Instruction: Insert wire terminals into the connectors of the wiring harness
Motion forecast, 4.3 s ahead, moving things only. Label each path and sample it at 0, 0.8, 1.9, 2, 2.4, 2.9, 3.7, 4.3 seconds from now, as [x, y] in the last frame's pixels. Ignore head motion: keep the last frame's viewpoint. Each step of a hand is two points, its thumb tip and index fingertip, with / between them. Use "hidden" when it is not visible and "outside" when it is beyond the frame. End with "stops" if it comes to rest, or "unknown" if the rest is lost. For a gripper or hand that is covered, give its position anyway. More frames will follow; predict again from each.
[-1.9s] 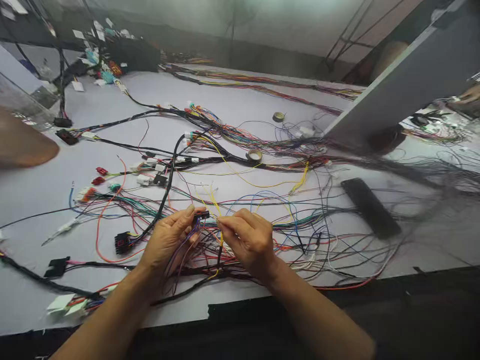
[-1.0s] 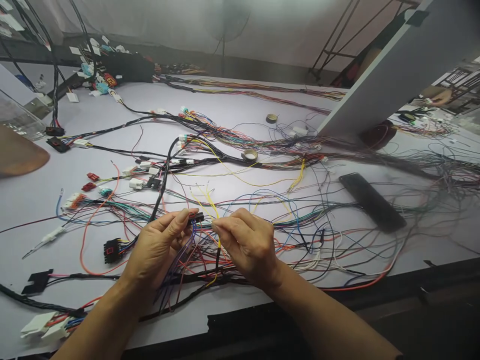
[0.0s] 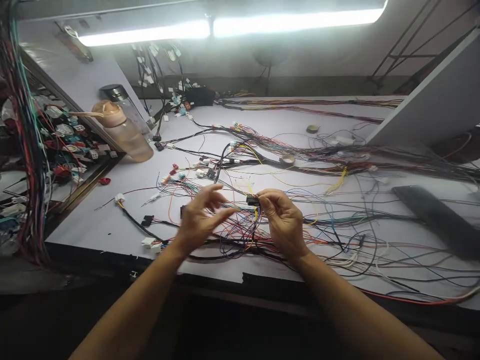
black connector with blue and purple wires: [253, 201] [250, 201] [244, 209] [243, 209] [242, 210] [242, 210] [241, 207] [247, 211]
black and red connector on a black taped cable: [184, 211] [204, 180] [181, 176] [181, 175] [178, 175] [178, 175] [177, 172] [173, 191]
long yellow wire: [256, 217] [257, 215] [252, 216] [252, 216] [251, 217] [252, 218] [252, 220] [259, 227]
left hand: [232, 211]/[223, 188] [206, 186]/[206, 172] [172, 174]/[182, 166] [170, 174]/[182, 165] [166, 174]/[181, 168] [166, 173]/[182, 168] [165, 167]/[180, 167] [171, 185]/[165, 178]
right hand: [262, 200]/[260, 201] [262, 202]/[258, 204] [255, 210]/[251, 210] [254, 210]/[251, 211] [253, 210]/[249, 211] [253, 211]/[249, 212] [253, 208]/[250, 211] [258, 211]/[253, 212]

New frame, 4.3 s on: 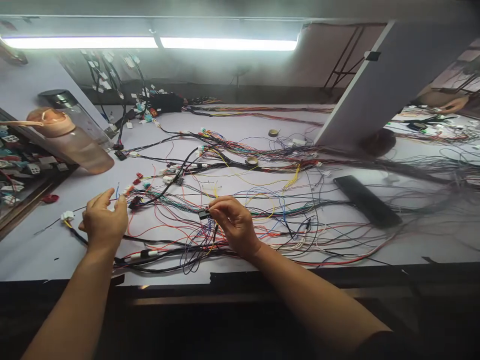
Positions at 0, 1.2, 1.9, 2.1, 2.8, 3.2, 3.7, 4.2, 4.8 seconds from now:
black connector with blue and purple wires: [204, 214] [210, 204] [199, 196] [200, 197] [204, 199] stops
long yellow wire: [215, 227] hidden [218, 211] [219, 213] stops
left hand: [129, 197]/[123, 190] [206, 202]/[218, 199] [191, 197]/[200, 190] [191, 198]/[203, 193] [194, 199]/[204, 193] [198, 198]/[205, 193] [201, 197]/[206, 191] [205, 200]/[209, 193] [201, 196]/[205, 192]
right hand: [213, 212]/[210, 214] [220, 203]/[216, 203] [219, 199]/[219, 201] [218, 200]/[219, 201] [219, 199]/[219, 202] [219, 199]/[219, 202] [216, 200]/[216, 197] [219, 200]/[218, 204] [218, 199]/[218, 199]

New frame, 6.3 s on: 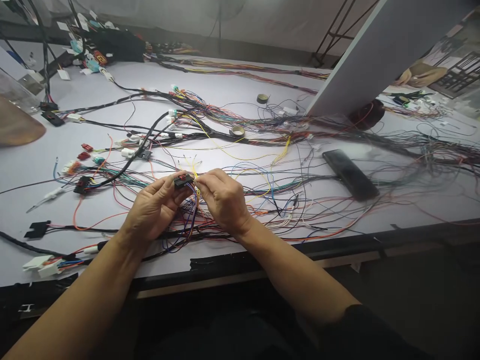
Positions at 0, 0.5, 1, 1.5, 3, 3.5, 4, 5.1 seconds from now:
black connector with blue and purple wires: [183, 181] [181, 181] [184, 182] [176, 178] hidden hidden [7, 208] hidden
long yellow wire: [198, 198] [197, 199] [198, 199] [197, 198] [74, 214] [138, 228] [174, 236] hidden
right hand: [197, 182]/[195, 184] [197, 182]/[194, 184] [199, 182]/[196, 184] [195, 183]/[194, 185] [136, 228]/[145, 229] [141, 211]/[142, 199] [187, 130]/[188, 136] [154, 214]/[161, 210]

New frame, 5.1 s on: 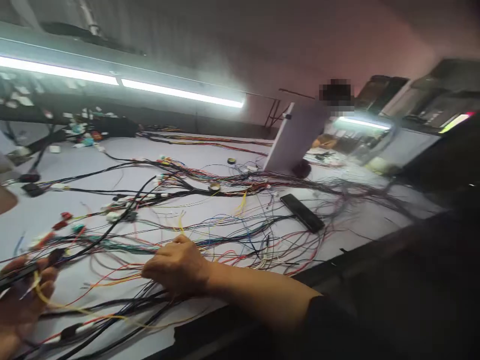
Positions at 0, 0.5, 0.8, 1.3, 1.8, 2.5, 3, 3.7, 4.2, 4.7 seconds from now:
black connector with blue and purple wires: hidden hidden hidden outside [21, 283] outside outside [12, 279] [1, 282] [2, 282]
long yellow wire: hidden hidden hidden [132, 321] [132, 337] [168, 314] [138, 323] [140, 341] [138, 340] [143, 340]
right hand: [141, 277]/[147, 272] [134, 295]/[133, 283] [141, 285]/[140, 280] [149, 284]/[146, 285] [149, 283]/[144, 285] [183, 219]/[187, 216] [87, 260]/[90, 252] [77, 256]/[90, 250] stops

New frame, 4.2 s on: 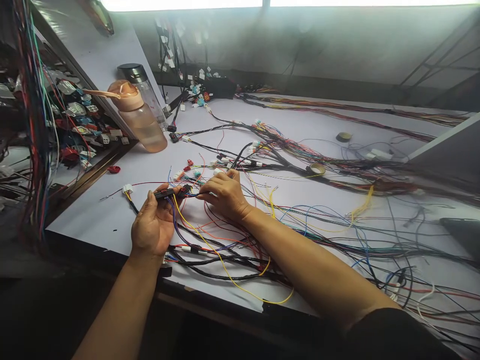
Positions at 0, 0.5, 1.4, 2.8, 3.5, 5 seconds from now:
black connector with blue and purple wires: [163, 194] [164, 194] [151, 196] [166, 196] [162, 193] [161, 193]
long yellow wire: [233, 281] [235, 282] [231, 260] [238, 274] [247, 296] [234, 282]
left hand: [151, 192]/[166, 187] [149, 192]/[165, 188] [132, 195]/[151, 191] [154, 194]/[169, 190] [149, 192]/[165, 187] [148, 193]/[161, 188]
right hand: [196, 193]/[201, 193] [197, 193]/[202, 192] [315, 221]/[306, 216] [266, 253]/[258, 240] [283, 240]/[285, 241] [218, 237]/[224, 239]

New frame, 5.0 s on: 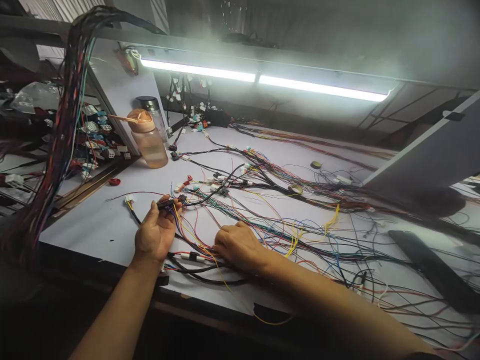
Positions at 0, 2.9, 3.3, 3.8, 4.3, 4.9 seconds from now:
black connector with blue and purple wires: [166, 204] [154, 203] [157, 205] [157, 206] stops
black and red connector on a black taped cable: [182, 199] [182, 199] [182, 199] [182, 199] [182, 199] [182, 162]
long yellow wire: [229, 289] [216, 270] [224, 277] [230, 285] stops
left hand: [154, 204]/[167, 199] [141, 206]/[157, 200] [144, 207]/[158, 201] [146, 207]/[159, 201] [146, 207]/[157, 203] [145, 209]/[156, 203]
right hand: [215, 246]/[220, 248] [352, 302]/[348, 297] [357, 301]/[353, 294] [259, 245]/[255, 239] [208, 217]/[207, 211] [195, 168]/[198, 170]

